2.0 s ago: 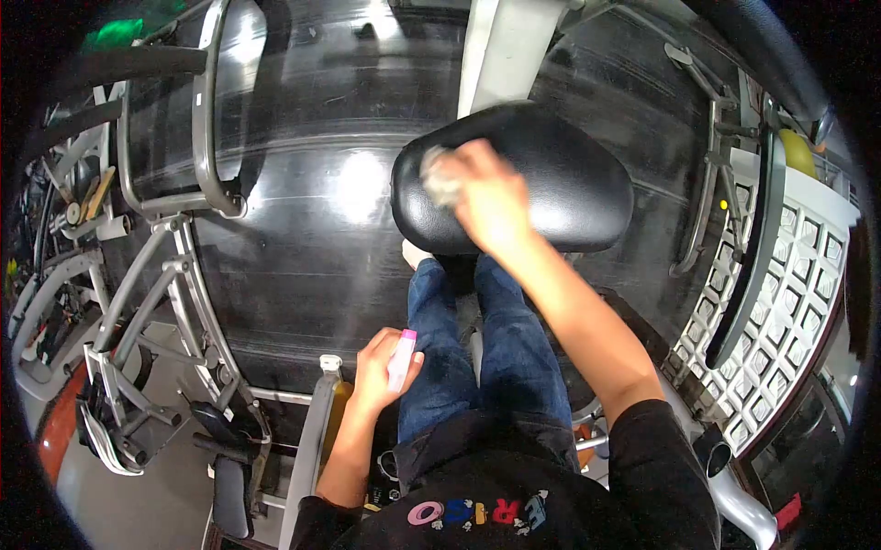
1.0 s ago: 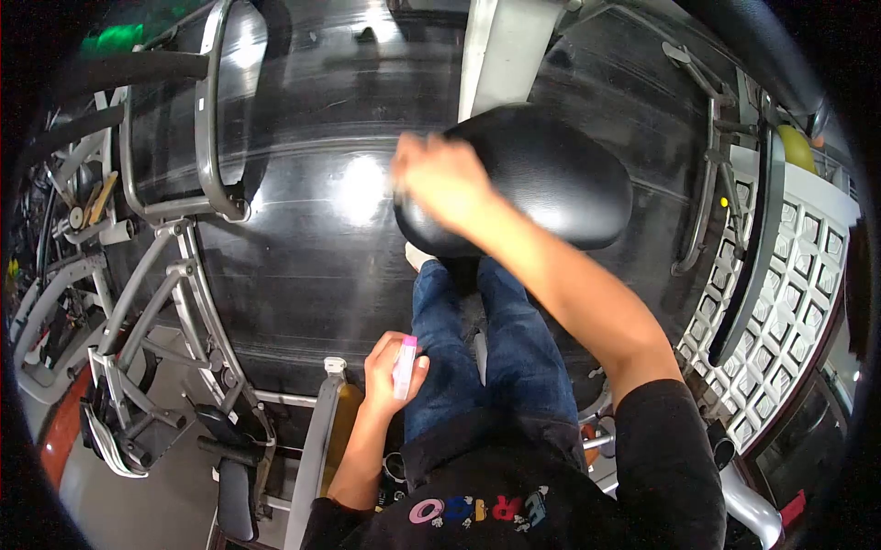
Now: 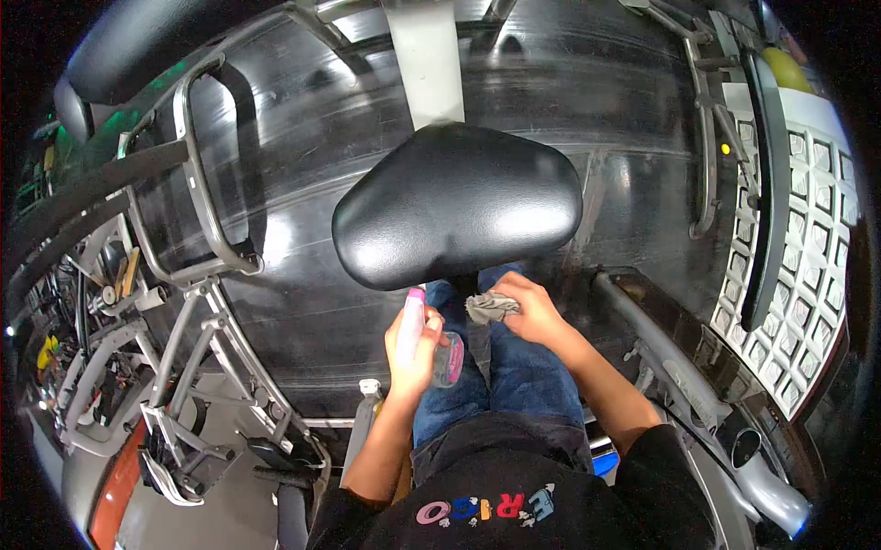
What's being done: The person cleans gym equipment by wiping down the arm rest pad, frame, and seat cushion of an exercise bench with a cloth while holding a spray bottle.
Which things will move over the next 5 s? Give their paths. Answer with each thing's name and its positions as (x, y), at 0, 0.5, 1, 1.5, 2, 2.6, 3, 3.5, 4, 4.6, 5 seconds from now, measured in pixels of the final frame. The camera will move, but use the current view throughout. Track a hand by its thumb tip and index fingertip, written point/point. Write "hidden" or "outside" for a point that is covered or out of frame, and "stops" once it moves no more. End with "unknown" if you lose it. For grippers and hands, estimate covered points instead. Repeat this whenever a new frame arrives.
gray cleaning cloth: (490, 308) (522, 308) (539, 288) (549, 233) (434, 210) (438, 192) (368, 172) (383, 197) (421, 191) (432, 238) (431, 212)
spray bottle with pink nozzle: (428, 341) (459, 317) (457, 303) (461, 275) (437, 298) (417, 307) (418, 307) (423, 305) (427, 302) (423, 306) (420, 338)
left hand: (435, 319)/(436, 318) (462, 288)/(460, 287) (449, 264)/(446, 270) (455, 236)/(455, 238) (451, 291)/(449, 288) (429, 302)/(417, 301) (429, 304)/(420, 304) (435, 301)/(421, 298) (435, 295)/(424, 299) (431, 301)/(420, 301) (431, 336)/(426, 330)
right hand: (504, 315)/(490, 295) (534, 315)/(523, 298) (551, 293)/(540, 275) (559, 236)/(552, 214) (461, 211)/(434, 204) (463, 193)/(433, 186) (391, 159)/(379, 161) (412, 195)/(391, 191) (450, 198)/(432, 189) (454, 238)/(441, 226) (458, 234)/(438, 218)

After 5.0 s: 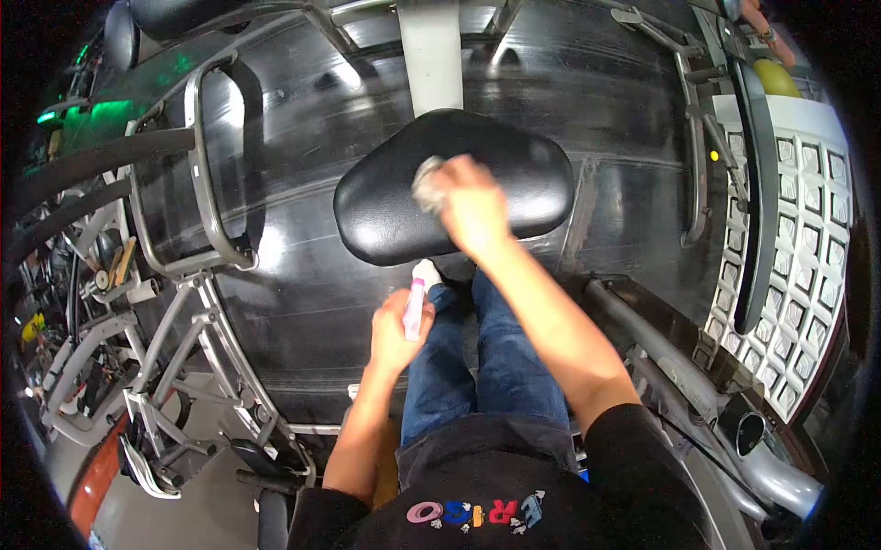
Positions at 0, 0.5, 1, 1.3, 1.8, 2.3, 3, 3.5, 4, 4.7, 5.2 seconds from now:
gray cleaning cloth: (431, 184) (535, 289) (513, 302) (439, 257) (440, 219) (488, 202) (467, 216) (486, 170) (557, 148) (567, 155) (576, 161)
spray bottle with pink nozzle: (414, 311) (412, 333) (425, 327) (416, 325) (410, 335) (412, 326) (437, 284) (445, 263) (483, 262) stops
left hand: (426, 308)/(421, 302) (430, 335)/(422, 334) (442, 327)/(433, 325) (434, 326)/(425, 322) (429, 332)/(420, 328) (430, 324)/(425, 320) (456, 288)/(449, 284) (466, 251)/(459, 251) (502, 255)/(498, 255) (493, 252)/(491, 254) (495, 254)/(495, 255)
right hand: (455, 207)/(438, 190) (534, 300)/(537, 282) (513, 308)/(521, 286) (452, 271)/(457, 251) (457, 241)/(455, 225) (500, 223)/(498, 209) (469, 237)/(460, 223) (478, 181)/(472, 168) (564, 161)/(554, 140) (575, 177)/(577, 153) (576, 182)/(585, 160)

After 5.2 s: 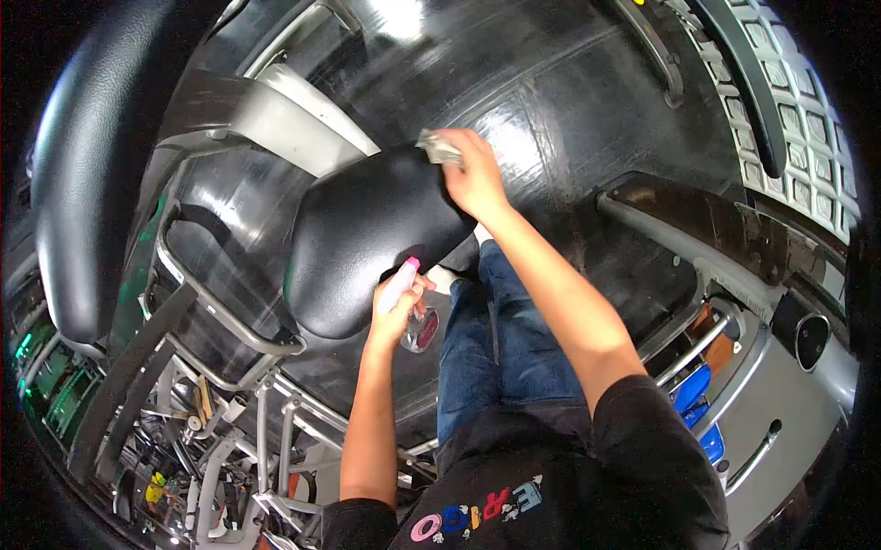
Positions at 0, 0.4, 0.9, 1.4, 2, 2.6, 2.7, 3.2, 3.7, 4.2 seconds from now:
gray cleaning cloth: (439, 147) (471, 271) (437, 281) (399, 312) (272, 304) (411, 287) (439, 249) (564, 267) (464, 337) (364, 449)
spray bottle with pink nozzle: (410, 304) (408, 305) (398, 388) (420, 402) (417, 421) (447, 444) (452, 446) (436, 481) (393, 507) (333, 516)
left hand: (418, 289)/(424, 285) (420, 290)/(427, 280) (408, 386)/(407, 385) (427, 400)/(423, 399) (423, 419)/(421, 418) (453, 440)/(450, 438) (459, 442)/(456, 440) (448, 479)/(442, 473) (403, 507)/(400, 500) (335, 515)/(333, 507)
right hand: (456, 166)/(446, 140) (485, 274)/(478, 250) (436, 277)/(447, 259) (401, 311)/(401, 297) (281, 302)/(279, 296) (441, 292)/(439, 288) (470, 260)/(465, 259) (556, 268)/(558, 246) (461, 328)/(439, 310) (352, 453)/(346, 426)

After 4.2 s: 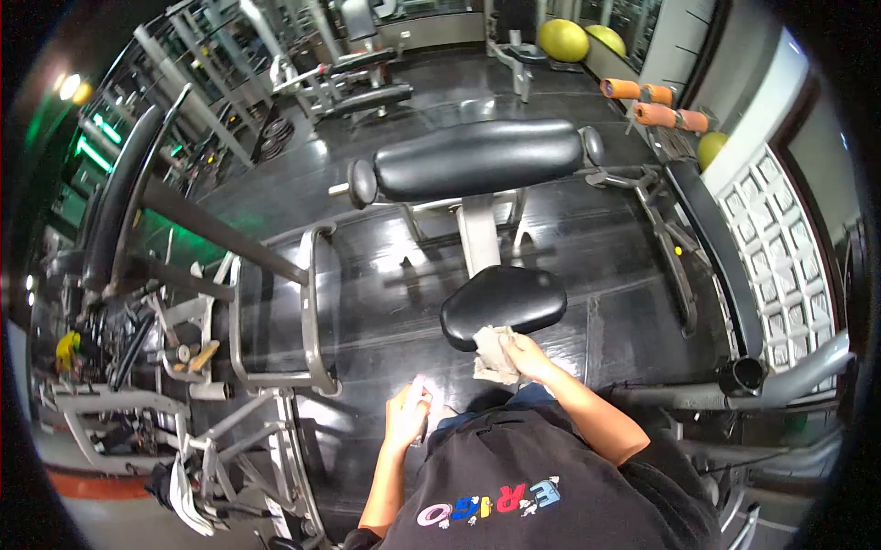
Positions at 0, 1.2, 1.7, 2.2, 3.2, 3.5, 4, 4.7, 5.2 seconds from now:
gray cleaning cloth: (494, 353) (562, 260) (487, 252) (425, 258) (385, 195) (348, 192) (349, 197) (348, 172) (367, 222)
spray bottle with pink nozzle: (416, 404) (506, 325) (381, 288) (336, 251) (330, 285) (298, 265) (293, 255) (285, 264) (285, 259)
left hand: (428, 397)/(426, 394) (512, 307)/(509, 306) (381, 270)/(375, 258) (345, 234)/(344, 239) (338, 281)/(338, 281) (305, 266)/(306, 261) (300, 256)/(297, 255) (293, 264)/(292, 263) (291, 259)/(290, 258)
right hand: (502, 336)/(491, 338) (573, 232)/(554, 245) (499, 227)/(482, 238) (438, 232)/(426, 240) (385, 192)/(389, 180) (362, 196)/(351, 178) (361, 200)/(350, 181) (360, 173)/(346, 161) (376, 231)/(364, 216)

